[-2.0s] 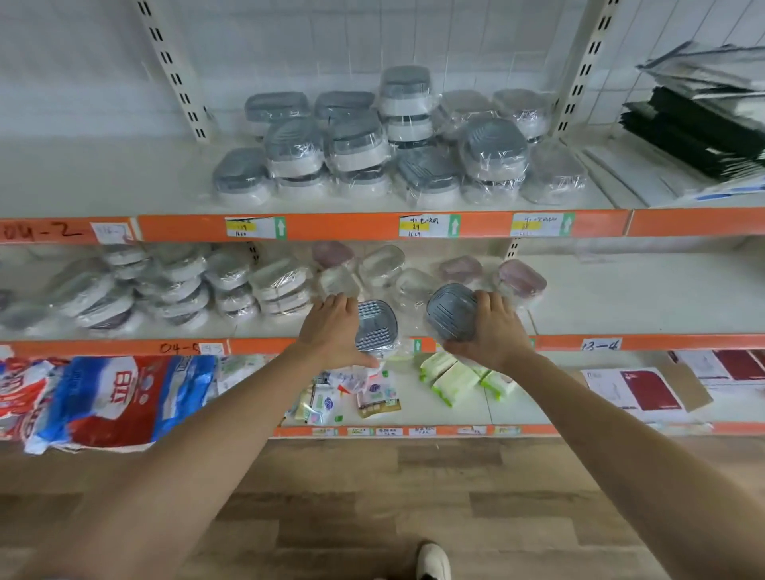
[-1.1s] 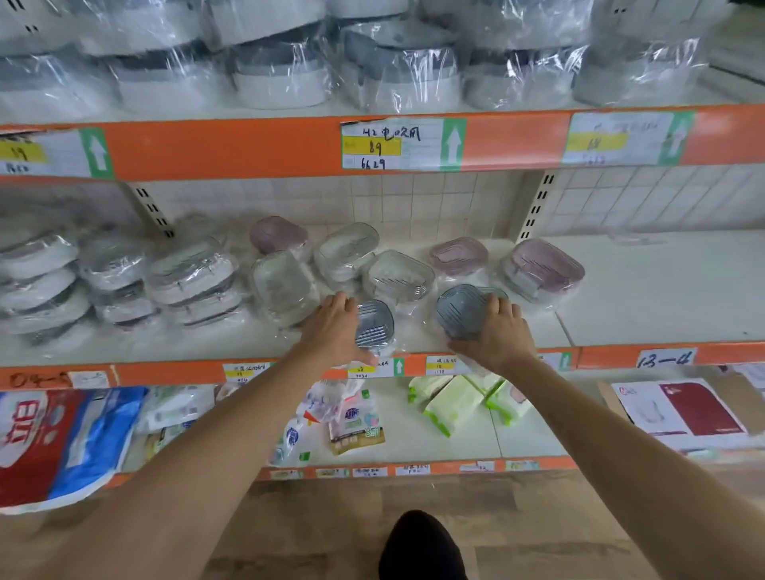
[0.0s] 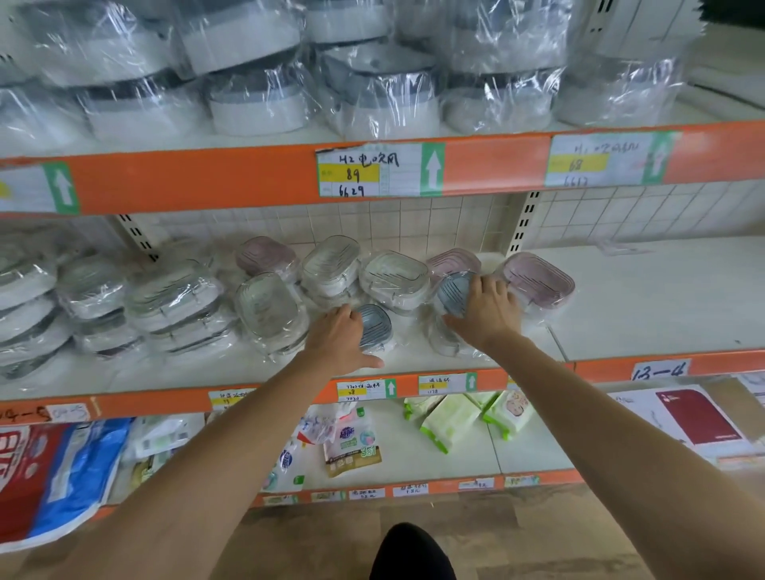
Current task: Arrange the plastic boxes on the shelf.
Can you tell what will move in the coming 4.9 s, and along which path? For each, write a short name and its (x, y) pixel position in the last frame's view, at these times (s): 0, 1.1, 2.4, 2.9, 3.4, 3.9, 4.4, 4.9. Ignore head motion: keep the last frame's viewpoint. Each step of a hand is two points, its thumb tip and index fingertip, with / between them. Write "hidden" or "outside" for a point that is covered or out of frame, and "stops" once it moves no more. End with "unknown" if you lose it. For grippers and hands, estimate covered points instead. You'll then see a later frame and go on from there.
wrapped gray-lidded plastic box: (372, 328) (356, 337) stops
wrapped gray-lidded plastic box: (102, 42) (102, 42) (102, 42) (104, 13) (101, 35) (68, 13) (123, 7) (272, 208)
wrapped gray-lidded plastic box: (239, 30) (239, 30) (239, 30) (241, 29) (235, 29) (228, 18) outside (463, 188)
left hand: (386, 359)/(356, 316) (220, 304)/(226, 305) outside (154, 22)/(126, 24) (126, 42)/(118, 49) (95, 27)/outside (144, 50)/outside (315, 266)/(207, 157)
right hand: (440, 310)/(474, 273) (386, 335)/(378, 275) outside outside (143, 27)/outside (145, 18)/outside (223, 45)/outside (411, 269)/(550, 139)

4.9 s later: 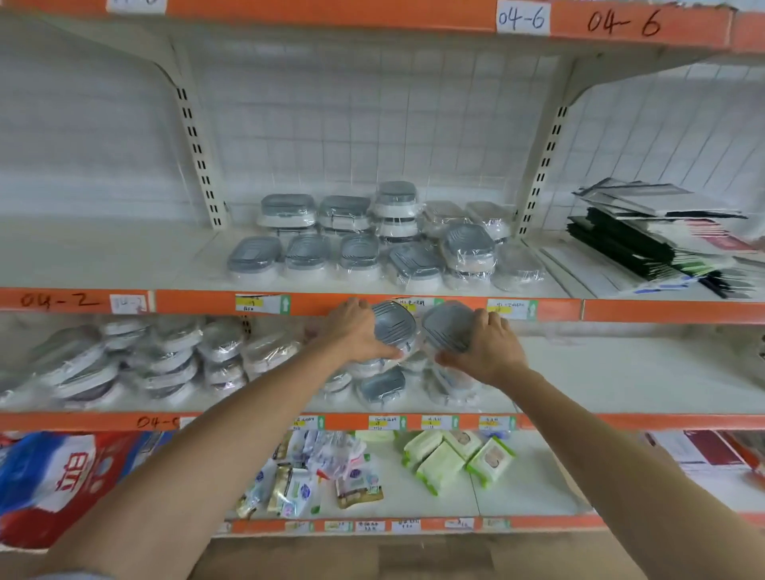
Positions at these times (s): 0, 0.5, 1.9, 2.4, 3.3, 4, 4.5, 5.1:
wrapped gray-lidded plastic box: (387, 330) (377, 391) (388, 374) (388, 373) (380, 376) stops
wrapped gray-lidded plastic box: (449, 328) (432, 394) (408, 341) stops
left hand: (404, 351)/(361, 308) (389, 413)/(355, 374) (396, 389)/(379, 365) (398, 385)/(384, 352) (370, 406)/(359, 393) (372, 348)/(358, 336) (340, 287)/(334, 273) (272, 248)/(246, 242)
right hand: (433, 355)/(477, 315) (418, 419)/(456, 385) (398, 349)/(425, 329) (396, 349)/(423, 327) (395, 397)/(398, 379) (391, 355)/(395, 333) (367, 298)/(368, 274) (313, 259)/(333, 246)

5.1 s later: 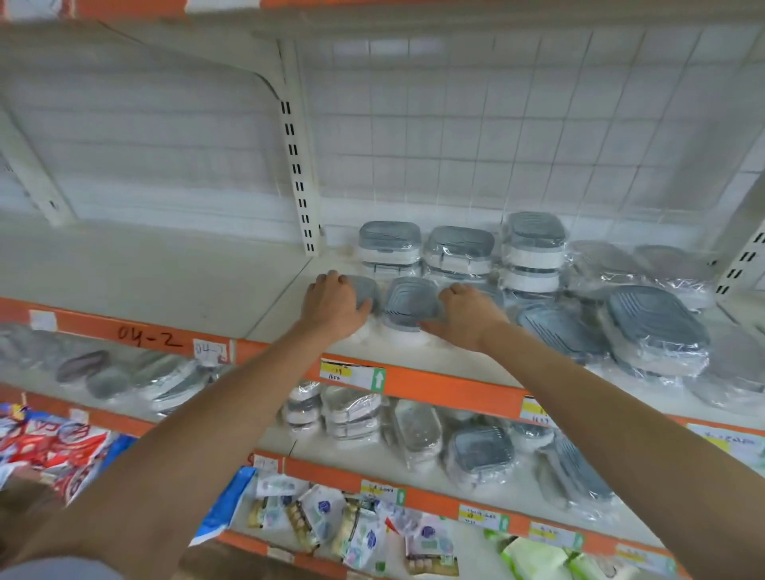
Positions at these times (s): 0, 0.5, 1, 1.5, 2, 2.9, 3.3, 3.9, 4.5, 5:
wrapped gray-lidded plastic box: (354, 297) (345, 303) (321, 298) (319, 297) (335, 353) (392, 496) (401, 465) (414, 396) (412, 373) (408, 379)
wrapped gray-lidded plastic box: (410, 305) (399, 306) (384, 307) (379, 309) (413, 377) (474, 542) (465, 485) (460, 421) (454, 396) (450, 402)
left hand: (367, 297)/(338, 285) (360, 303)/(337, 287) (331, 308)/(307, 270) (331, 313)/(302, 271) (351, 381)/(315, 321) (405, 531)/(375, 445) (412, 491)/(385, 431) (428, 407)/(403, 371) (434, 376)/(406, 355) (431, 385)/(418, 365)
right hand: (418, 320)/(443, 298) (369, 299)/(428, 285) (356, 311)/(415, 286) (357, 328)/(417, 287) (388, 403)/(463, 347) (451, 561)/(523, 499) (446, 511)/(499, 473) (446, 421)/(491, 394) (442, 390)/(479, 370) (438, 400)/(456, 376)

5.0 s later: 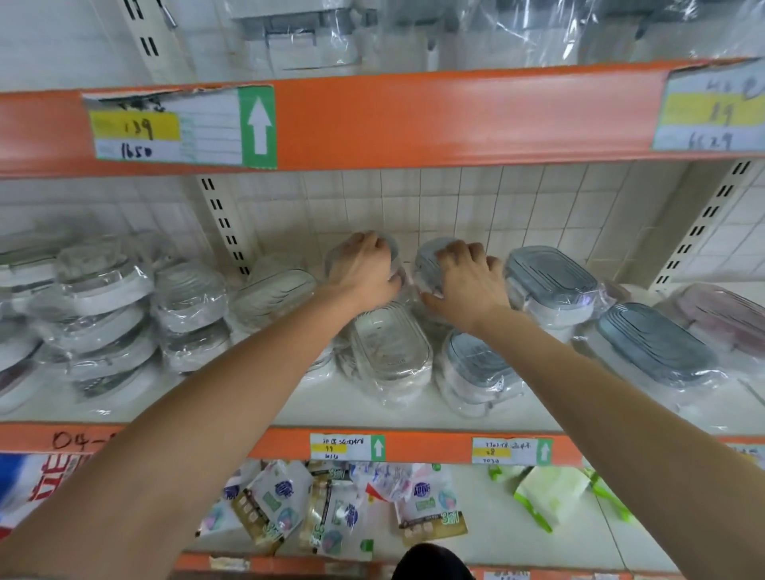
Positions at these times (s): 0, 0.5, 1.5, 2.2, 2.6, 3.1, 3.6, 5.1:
wrapped gray-lidded plastic box: (442, 265) (461, 260) stops
wrapped gray-lidded plastic box: (526, 30) (526, 30) (526, 30) (526, 30) (485, 50) (478, 74) (407, 57) hidden
wrapped gray-lidded plastic box: (673, 24) (673, 24) (673, 24) (673, 24) (644, 2) (632, 46) (607, 37) hidden
left hand: (403, 271)/(378, 249) (396, 323)/(383, 298) (393, 454)/(293, 415) outside (454, 6)/outside (479, 44)/outside (485, 21)/(405, 15) unknown
right hand: (418, 289)/(440, 251) (424, 339)/(434, 297) outside/(568, 397) outside outside outside (582, 27)/outside unknown

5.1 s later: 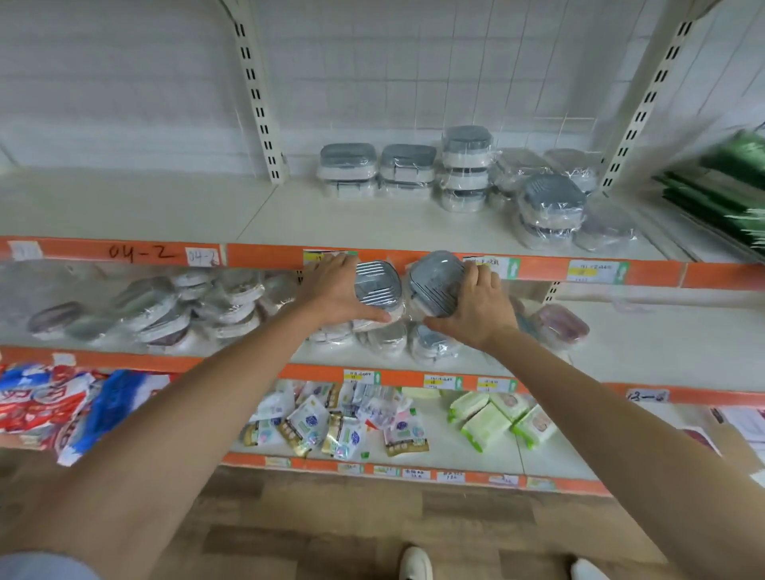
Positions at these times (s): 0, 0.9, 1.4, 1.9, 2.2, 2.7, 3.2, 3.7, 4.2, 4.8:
wrapped gray-lidded plastic box: (372, 293) (383, 329) (394, 313) (396, 311) (390, 313) stops
wrapped gray-lidded plastic box: (439, 285) (435, 337) (440, 317) stops
left hand: (392, 318)/(358, 263) (396, 344)/(364, 313) (409, 321)/(382, 303) (410, 320)/(391, 291) (408, 329)/(404, 312) (387, 365)/(386, 354) (384, 344)/(376, 330) (381, 236)/(376, 221) (392, 203)/(386, 185) (357, 171)/(352, 163)
right hand: (423, 319)/(467, 263) (423, 359)/(455, 321) (428, 330)/(454, 298) (426, 329)/(447, 298) (421, 338)/(428, 314) (416, 367)/(421, 342) (406, 354)/(407, 324) (407, 260)/(407, 231) (421, 200)/(420, 175) (392, 173)/(398, 148)

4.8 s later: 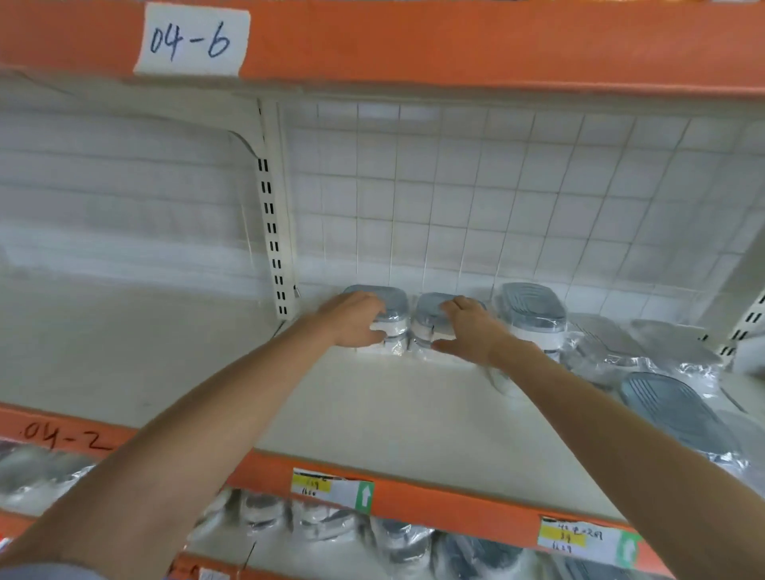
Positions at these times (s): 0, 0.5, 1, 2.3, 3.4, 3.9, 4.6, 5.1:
wrapped gray-lidded plastic box: (378, 307) (383, 311) (369, 312) (396, 513) outside (519, 567) (527, 473) (532, 477)
wrapped gray-lidded plastic box: (440, 315) (450, 321) (436, 321) (502, 517) outside outside (587, 530) (588, 530)
left hand: (384, 332)/(377, 318) (382, 325)/(373, 283) (372, 331)/(357, 288) outside/(373, 502) outside outside/(511, 547) (554, 526)/(513, 462) (557, 522)/(539, 471)
right hand: (429, 341)/(439, 305) (438, 344)/(460, 297) (423, 342)/(443, 295) outside/(559, 532) outside outside (574, 569)/(636, 541) (575, 556)/(616, 523)

